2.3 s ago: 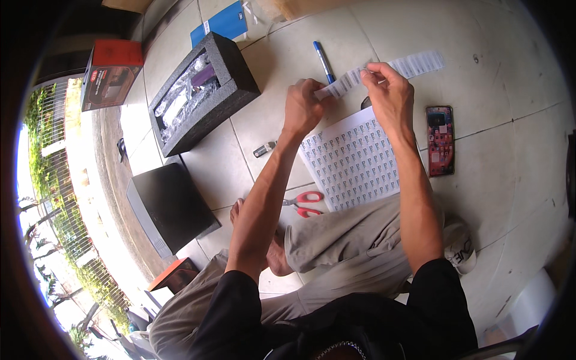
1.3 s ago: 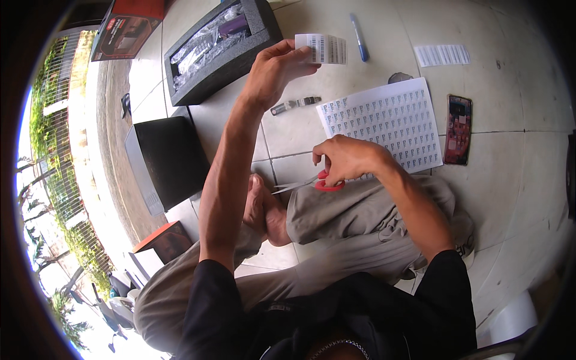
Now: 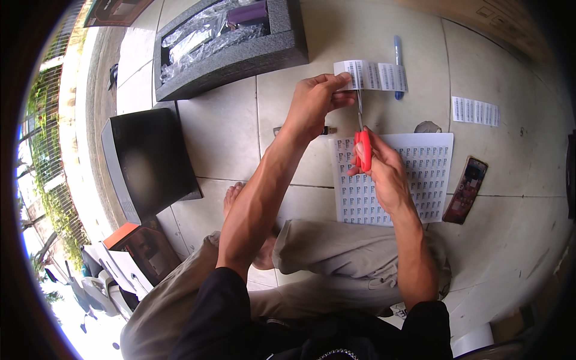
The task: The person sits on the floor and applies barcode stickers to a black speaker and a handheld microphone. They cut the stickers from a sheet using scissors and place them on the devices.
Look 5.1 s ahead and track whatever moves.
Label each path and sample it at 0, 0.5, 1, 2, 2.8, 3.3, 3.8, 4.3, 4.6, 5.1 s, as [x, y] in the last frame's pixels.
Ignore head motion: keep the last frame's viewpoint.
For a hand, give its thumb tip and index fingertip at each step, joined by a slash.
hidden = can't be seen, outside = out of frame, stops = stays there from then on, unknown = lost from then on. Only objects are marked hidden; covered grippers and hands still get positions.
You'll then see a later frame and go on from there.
red-handled scissors: [362, 135] [363, 133] [362, 132] [363, 130] [365, 126] [365, 105] stops
barcode sticker strip: [371, 76] [375, 78] [375, 80] [376, 80] [377, 79] [362, 45] stops
single barcode sticker: hidden hidden hidden hidden hidden [335, 74] [353, 107] [364, 121] [355, 125] [357, 100]
left hand: [346, 75]/[349, 82] [348, 76]/[352, 84] [348, 78]/[352, 85] [348, 77]/[351, 84] [348, 78]/[351, 83] [334, 76]/[338, 82] [346, 105]/[349, 114] [357, 97]/[364, 110] [357, 101]/[363, 110] [349, 78]/[352, 88]
right hand: [360, 143]/[352, 133] [359, 143]/[355, 126] [358, 142]/[356, 126] [360, 140]/[357, 125] [363, 136]/[359, 122] [372, 119]/[373, 107] [373, 95]/[373, 81] [377, 105]/[382, 87] [377, 112]/[381, 93] [387, 110]/[395, 102]

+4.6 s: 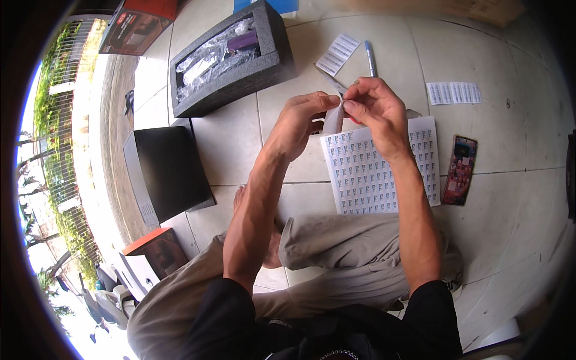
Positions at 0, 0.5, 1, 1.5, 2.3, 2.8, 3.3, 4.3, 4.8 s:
single barcode sticker: [334, 118] [335, 99] [368, 76] [260, 147] [197, 177] [143, 194] [139, 205] stops
black speaker: [167, 174] [167, 174] [167, 174] [167, 174] [163, 172] [157, 181] [148, 185] stops
left hand: [332, 97]/[341, 106] [327, 82]/[333, 91] [347, 79]/[345, 79] [232, 185]/[229, 176] [179, 199]/[149, 198] [149, 213]/[138, 201] [131, 221]/[135, 204] [137, 214]/[134, 204] [137, 213]/[135, 203]
right hand: [349, 103]/[351, 87] [358, 101]/[363, 92] [389, 96]/[393, 85] [256, 163]/[255, 137] [186, 190]/[185, 175] [137, 191]/[135, 181] [132, 198]/[129, 192] stops

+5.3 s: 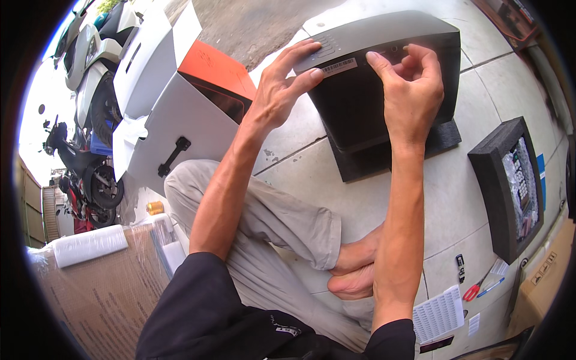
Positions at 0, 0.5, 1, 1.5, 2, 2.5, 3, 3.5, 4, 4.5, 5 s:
single barcode sticker: [338, 67] [340, 73] [368, 149] hidden hidden hidden hidden hidden hidden hidden hidden
black speaker: [380, 81] [388, 83] [399, 107] [395, 121] [395, 131] [395, 131] [395, 131] [395, 131] [395, 131] [409, 141] [398, 117]
small white label sticker: hidden hidden hidden hidden hidden hidden hidden [476, 296] [469, 251] [423, 184] [419, 161]
left hand: [320, 72]/[319, 46] [308, 67]/[319, 50] [340, 131]/[310, 83] [345, 14]/[339, 16] [449, 284]/[455, 276] [456, 283]/[457, 281] [458, 286]/[458, 283] [479, 293]/[475, 286] [450, 237]/[492, 202] [379, 166]/[456, 158] [327, 103]/[449, 83]
right hand: [362, 58]/[397, 50] [352, 70]/[417, 54] [495, 101]/[478, 90] [379, 214]/[416, 197] [467, 303]/[475, 298] [459, 295]/[465, 287] [458, 299]/[464, 289] [474, 301]/[480, 291] [467, 256]/[472, 248] [425, 191]/[426, 185] [425, 168]/[427, 164]

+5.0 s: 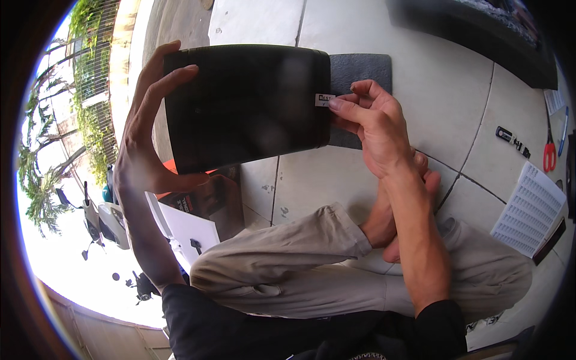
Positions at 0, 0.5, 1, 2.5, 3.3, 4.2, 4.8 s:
black speaker: [248, 106] [246, 105] [247, 105] [245, 105] [287, 112] stops
left hand: [194, 163]/[197, 67] [195, 163]/[195, 67] [195, 163]/[195, 68] [192, 162]/[191, 67] [196, 57]/[181, 44] [166, 186]/[149, 162] [202, 239]/[196, 235]
right hand: [336, 99]/[346, 89] [331, 96]/[340, 87] [331, 95]/[340, 88] [322, 87]/[328, 80] outside/[306, 359] [252, 327]/[240, 297] [212, 223]/[189, 221]

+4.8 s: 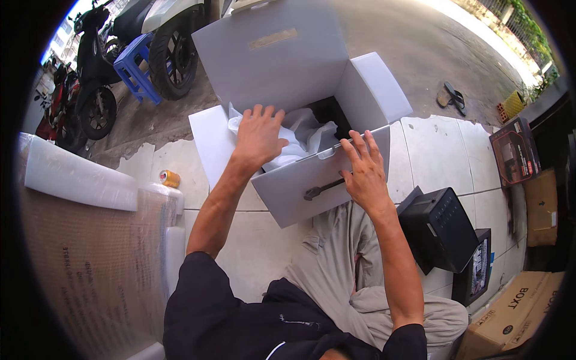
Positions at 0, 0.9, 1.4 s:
black speaker: [438, 229] [431, 221] [408, 254]
white plastic wrapping bag: [288, 139] [408, 176] [430, 191]
left hand: [282, 140]/[279, 126] [437, 178]/[444, 162] [417, 237]/[412, 223]
right hand: [343, 172]/[341, 142] [473, 240]/[473, 240] [443, 298]/[451, 284]

